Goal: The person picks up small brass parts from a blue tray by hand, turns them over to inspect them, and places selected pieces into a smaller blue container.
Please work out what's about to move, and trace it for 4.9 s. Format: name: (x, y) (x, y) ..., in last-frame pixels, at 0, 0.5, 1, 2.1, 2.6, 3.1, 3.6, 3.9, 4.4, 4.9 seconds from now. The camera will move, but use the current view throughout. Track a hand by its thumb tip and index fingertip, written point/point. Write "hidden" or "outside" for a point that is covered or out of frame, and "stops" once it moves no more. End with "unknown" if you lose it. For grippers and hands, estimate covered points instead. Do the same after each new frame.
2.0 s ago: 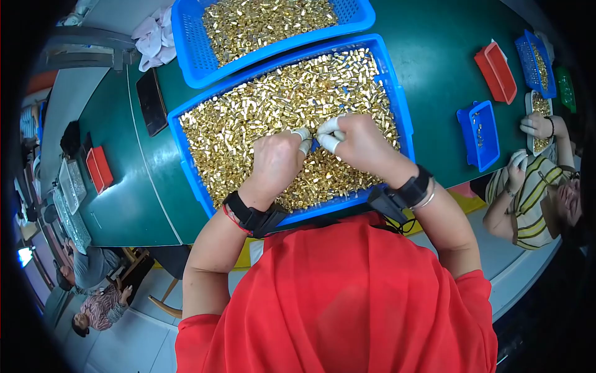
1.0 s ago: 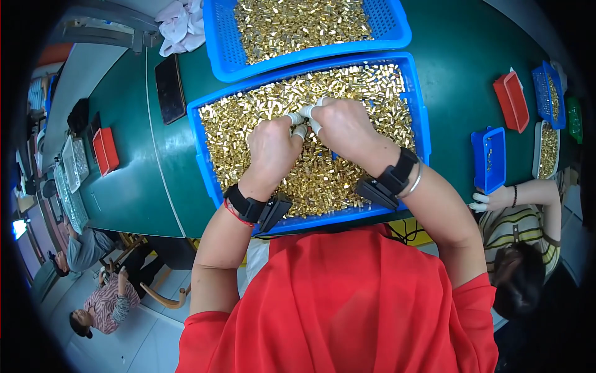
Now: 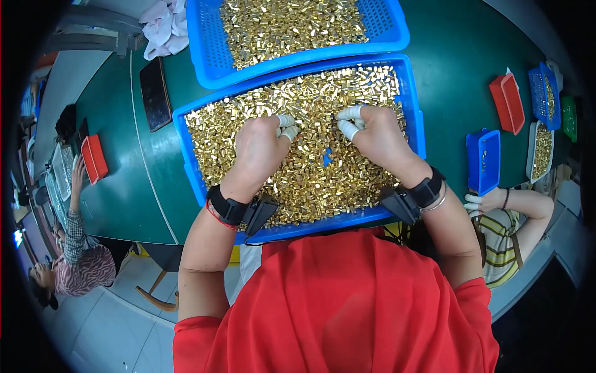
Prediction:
handful of small brass parts: hidden hidden hidden hidden hidden (294, 171) (295, 176) (306, 181) hidden hidden
left hand: (291, 129)/(287, 123) (295, 128)/(293, 120) (314, 137)/(316, 127) (318, 142)/(314, 130) (319, 139)/(315, 132) (325, 164)/(322, 146) (324, 168)/(323, 154) (304, 147)/(326, 154) (318, 149)/(333, 155) (233, 25)/(237, 19)
right hand: (342, 127)/(341, 116) (333, 133)/(335, 121) (336, 134)/(339, 124) (337, 137)/(340, 131) (338, 137)/(338, 130) (341, 156)/(343, 143) (339, 163)/(341, 151) (319, 185)/(318, 173) (301, 208)/(300, 195) (348, 122)/(348, 112)

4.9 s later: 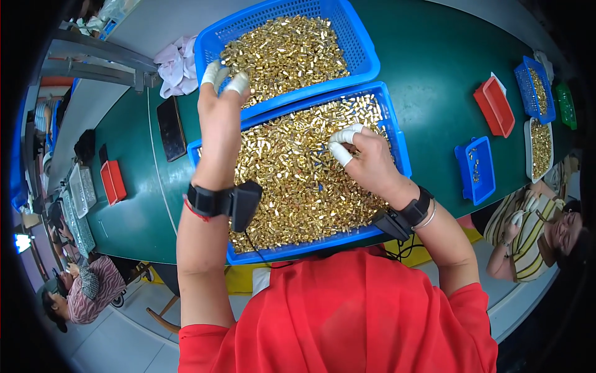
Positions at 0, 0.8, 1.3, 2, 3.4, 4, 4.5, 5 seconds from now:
handful of small brass parts: hidden hidden (298, 165) (282, 161) (287, 156) hidden hidden hidden
handful of small brass parts: hidden hidden hidden (363, 155) (382, 125) hidden hidden hidden
left hand: (233, 74)/(236, 67) (306, 142)/(303, 137) (316, 160)/(313, 147) (300, 155)/(302, 147) (316, 145)/(316, 140) (333, 143)/(328, 132) (328, 144)/(325, 135) (331, 142)/(325, 139)
right hand: (335, 149)/(334, 141) (326, 134)/(323, 127) (324, 156)/(320, 153) (355, 147)/(347, 141) (364, 125)/(358, 121) (347, 137)/(347, 129) (345, 143)/(344, 135) (345, 131)/(340, 121)

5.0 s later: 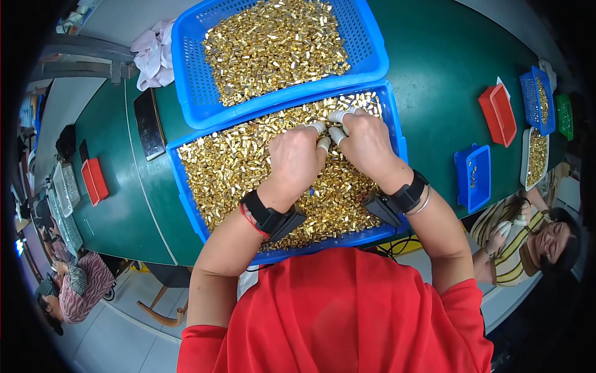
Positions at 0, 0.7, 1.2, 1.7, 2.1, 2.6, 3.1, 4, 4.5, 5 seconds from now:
handful of small brass parts: hidden (289, 157) hidden hidden hidden hidden hidden hidden (245, 158) hidden
left hand: (323, 142)/(317, 138) (310, 154)/(310, 146) (305, 148)/(302, 141) (274, 139)/(270, 130) (282, 135)/(274, 127) (285, 138)/(279, 128) (285, 138)/(280, 130) (284, 136)/(283, 127) (258, 142)/(262, 138) (278, 138)/(276, 137)
right hand: (339, 130)/(333, 118) (334, 145)/(334, 137) (321, 145)/(321, 136) (323, 136)/(318, 134) (303, 131)/(304, 121) (300, 137)/(303, 124) (301, 137)/(302, 127) (304, 130)/(300, 122) (304, 132)/(298, 124) (310, 131)/(306, 127)

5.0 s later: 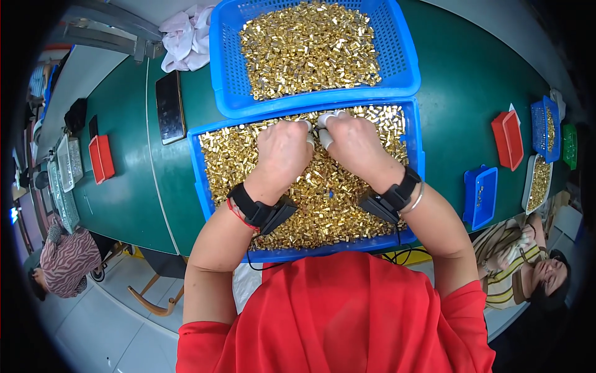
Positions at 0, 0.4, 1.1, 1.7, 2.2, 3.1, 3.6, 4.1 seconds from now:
left hand: (304, 138)/(302, 136) (291, 146)/(291, 145) (288, 146)/(288, 144) (281, 152)/(284, 149) (296, 139)/(296, 130) (304, 143)/(307, 134) (302, 143)/(302, 142) (303, 144)/(302, 143)
right hand: (335, 135)/(332, 131) (342, 135)/(341, 134) (312, 134)/(310, 130) (329, 132)/(324, 123) (337, 127)/(334, 117) (329, 133)/(328, 131) (340, 132)/(337, 129) (332, 139)/(332, 134)

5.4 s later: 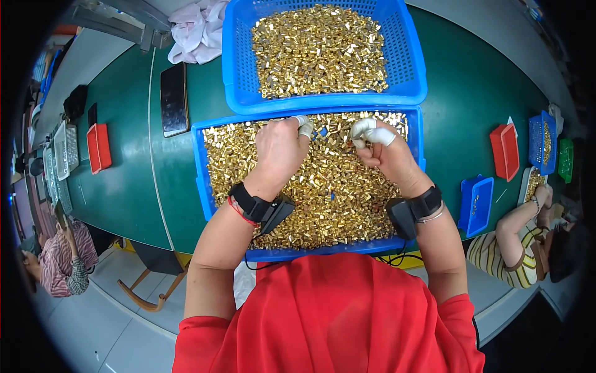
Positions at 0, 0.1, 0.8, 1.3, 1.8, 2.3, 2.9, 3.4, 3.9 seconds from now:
handful of small brass parts: hidden hidden (281, 149) hidden hidden hidden hidden hidden (269, 161)
left hand: (306, 128)/(305, 125) (308, 129)/(306, 126) (294, 129)/(298, 132) (307, 123)/(300, 125) (308, 123)/(301, 122) (299, 133)/(296, 128) (304, 149)/(302, 149) (308, 148)/(306, 147) (299, 149)/(302, 151)
right hand: (337, 136)/(334, 135) (340, 133)/(336, 131) (323, 130)/(323, 125) (326, 129)/(326, 126) (321, 128)/(321, 123) (325, 124)/(325, 123) (327, 149)/(328, 145) (349, 163)/(345, 161) (335, 167)/(338, 164)

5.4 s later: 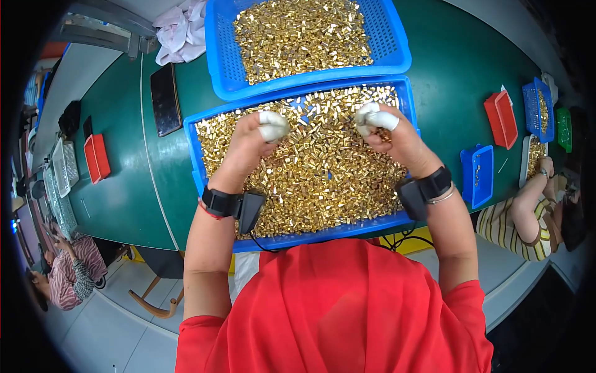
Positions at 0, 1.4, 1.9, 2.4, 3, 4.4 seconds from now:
handful of small brass parts: (271, 142) hidden (262, 162) (263, 153) (264, 143) (285, 145)
handful of small brass parts: (383, 134) (383, 147) (377, 147) (371, 146) hidden (355, 142)
left hand: (289, 130)/(291, 129) (309, 154)/(307, 148) (280, 145)/(287, 149) (310, 125)/(308, 117) (277, 129)/(288, 123) (312, 143)/(315, 135)
right hand: (332, 128)/(332, 131) (347, 140)/(344, 141) (326, 147)/(328, 143) (351, 139)/(348, 145) (332, 124)/(332, 120) (327, 144)/(324, 132)

